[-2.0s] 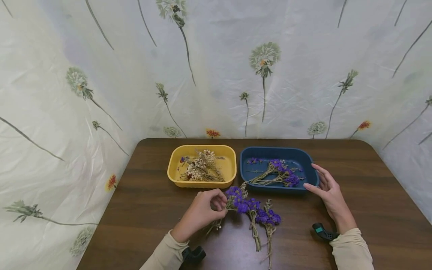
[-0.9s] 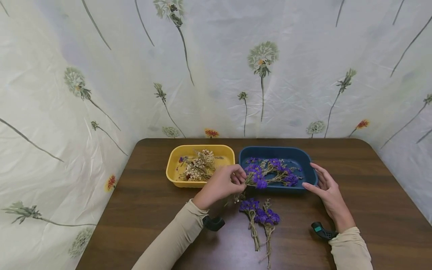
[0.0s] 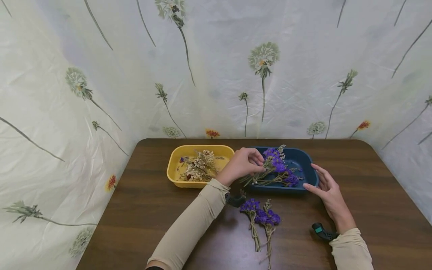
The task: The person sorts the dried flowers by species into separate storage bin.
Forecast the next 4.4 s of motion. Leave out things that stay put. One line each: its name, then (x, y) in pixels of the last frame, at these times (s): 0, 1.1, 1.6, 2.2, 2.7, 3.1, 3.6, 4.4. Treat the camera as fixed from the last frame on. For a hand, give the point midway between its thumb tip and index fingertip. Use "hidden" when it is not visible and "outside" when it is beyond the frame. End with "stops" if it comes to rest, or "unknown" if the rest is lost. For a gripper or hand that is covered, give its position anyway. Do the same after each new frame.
purple dried flower bunch: (269, 165) (278, 171) (277, 171) (277, 171) hidden hidden hidden hidden
purple dried flower bunch: (252, 218) (252, 218) (252, 218) (252, 218) (252, 218) (252, 218) (253, 219) (242, 216)
left hand: (270, 166) (280, 171) (276, 166) (264, 171) (254, 191) (254, 208) (259, 221) (250, 217)

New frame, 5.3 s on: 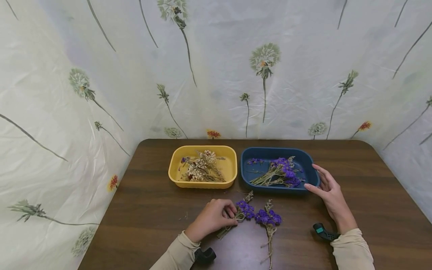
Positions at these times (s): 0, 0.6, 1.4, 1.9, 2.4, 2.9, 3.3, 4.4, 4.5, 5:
purple dried flower bunch: (240, 216) (240, 216) (240, 212) (241, 210) (245, 209) (248, 196) (259, 183) (282, 174) stops
left hand: (244, 216) (243, 215) (242, 211) (244, 209) (247, 209) (251, 197) (260, 185) (284, 175) stops

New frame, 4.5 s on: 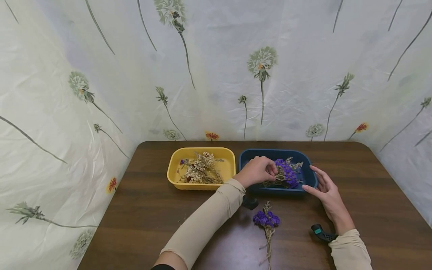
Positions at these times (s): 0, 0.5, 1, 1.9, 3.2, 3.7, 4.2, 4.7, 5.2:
purple dried flower bunch: (269, 229) (269, 229) (269, 229) (269, 229) (262, 227) (261, 226) (262, 226) (262, 224) (261, 218)
left hand: (282, 176) (281, 177) (277, 175) (272, 203) (265, 229) (262, 224) (263, 224) (263, 222) (262, 217)

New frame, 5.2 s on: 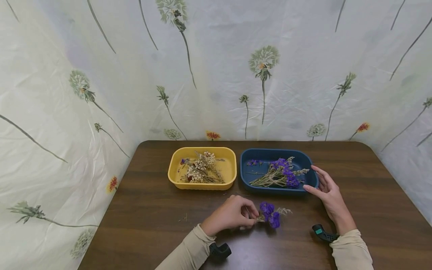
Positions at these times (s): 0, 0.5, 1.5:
purple dried flower bunch: (263, 218) (262, 203) (267, 167)
left hand: (263, 217) (263, 203) (270, 169)

